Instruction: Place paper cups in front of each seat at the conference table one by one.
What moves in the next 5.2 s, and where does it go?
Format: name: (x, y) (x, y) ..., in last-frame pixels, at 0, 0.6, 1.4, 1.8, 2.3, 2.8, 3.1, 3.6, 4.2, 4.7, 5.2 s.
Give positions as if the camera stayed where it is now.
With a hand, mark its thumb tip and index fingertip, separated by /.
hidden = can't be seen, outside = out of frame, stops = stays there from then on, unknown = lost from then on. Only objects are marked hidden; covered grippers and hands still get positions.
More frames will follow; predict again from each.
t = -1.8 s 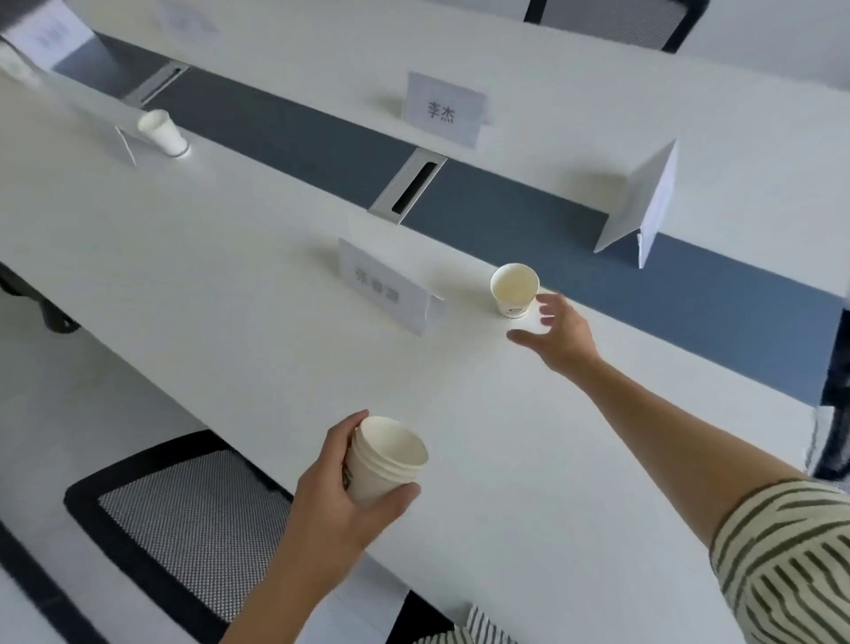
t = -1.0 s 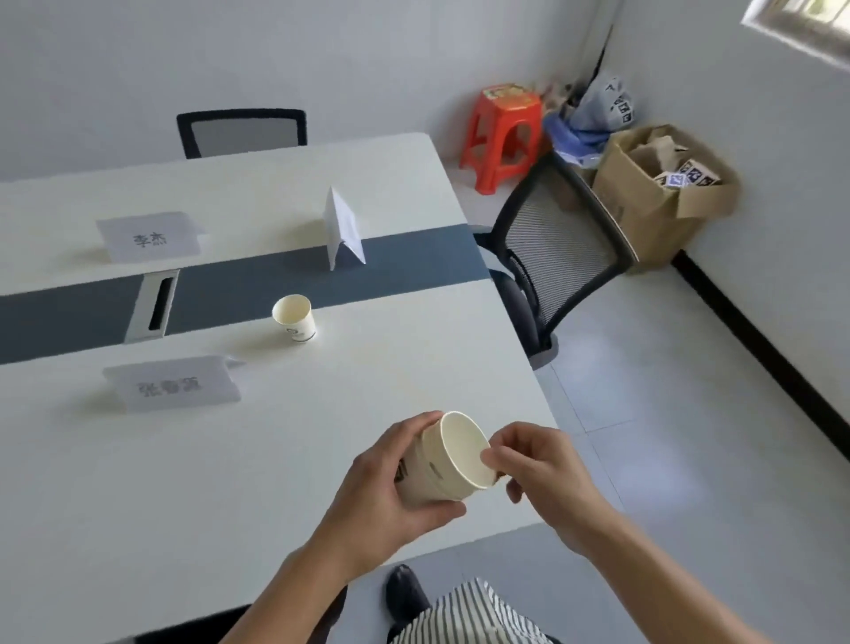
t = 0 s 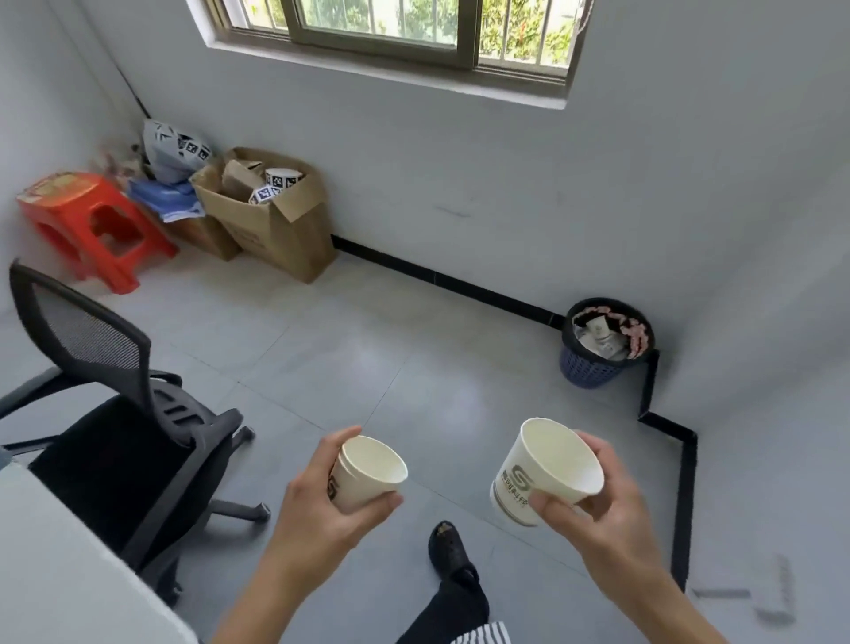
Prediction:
stack of white paper cups, dwindling to one: (364, 474) (341, 231) (161, 163) (57, 137) outside outside outside outside outside outside outside
white paper cup with green logo: (545, 473) (479, 226) (237, 107) (139, 82) outside outside outside outside outside outside outside
left hand: (403, 508)/(372, 435) (368, 243)/(338, 211) (182, 156)/(144, 156) (72, 126)/(34, 137) outside outside outside outside outside outside outside
right hand: (533, 506)/(548, 441) (470, 250)/(471, 227) (237, 127)/(231, 115) (137, 89)/(141, 96) outside outside outside outside outside outside outside

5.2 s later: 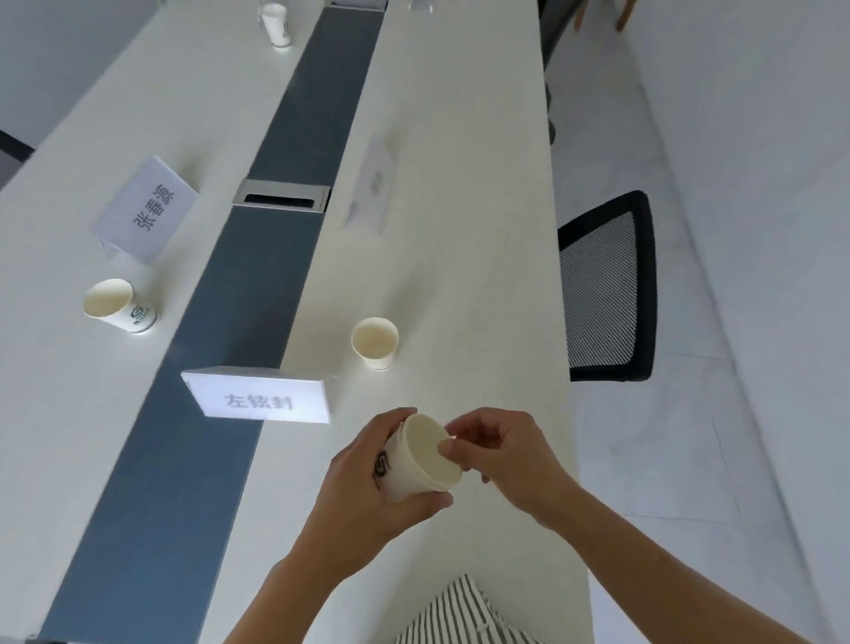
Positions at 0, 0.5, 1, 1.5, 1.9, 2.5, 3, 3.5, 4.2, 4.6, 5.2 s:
stack of white paper cups, dwindling to one: (414, 458) outside outside outside outside outside (767, 17) outside (493, 2) (454, 63) (424, 73)
white paper cup with green logo: hidden outside outside outside outside outside outside outside outside (370, 87) (350, 119)
left hand: (451, 507)/(421, 421) outside outside outside outside outside (787, 17)/(746, 0) outside outside (463, 49)/(430, 69) (434, 59)/(402, 81)
right hand: (442, 446)/(444, 441) outside outside outside outside outside outside/(842, 13) outside outside (382, 89)/(358, 77) (370, 117)/(340, 102)

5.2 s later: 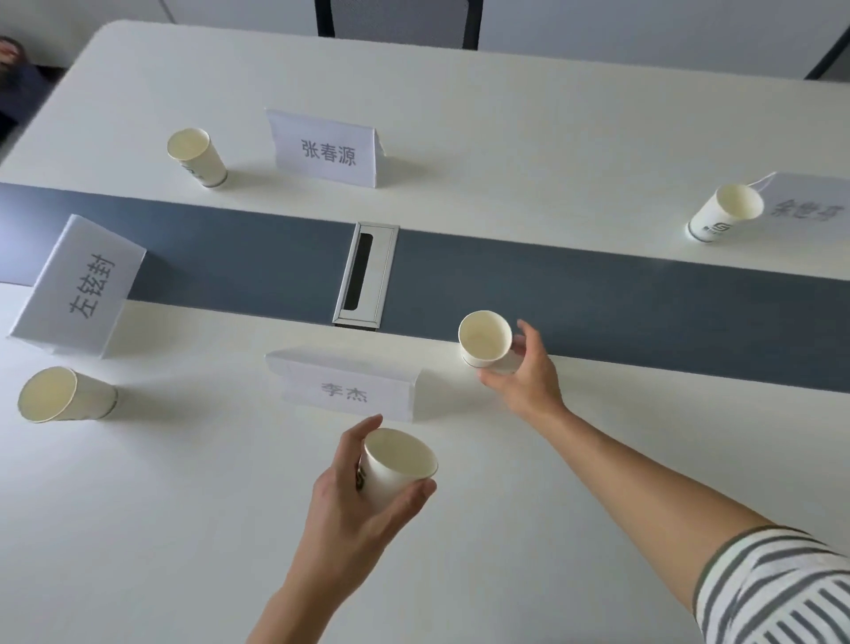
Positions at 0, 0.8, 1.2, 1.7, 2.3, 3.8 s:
stack of white paper cups, dwindling to one: (394, 467) outside hidden hidden hidden outside
left hand: (430, 494)/(389, 422) outside outside outside unknown
right hand: (477, 372)/(517, 324) outside unknown

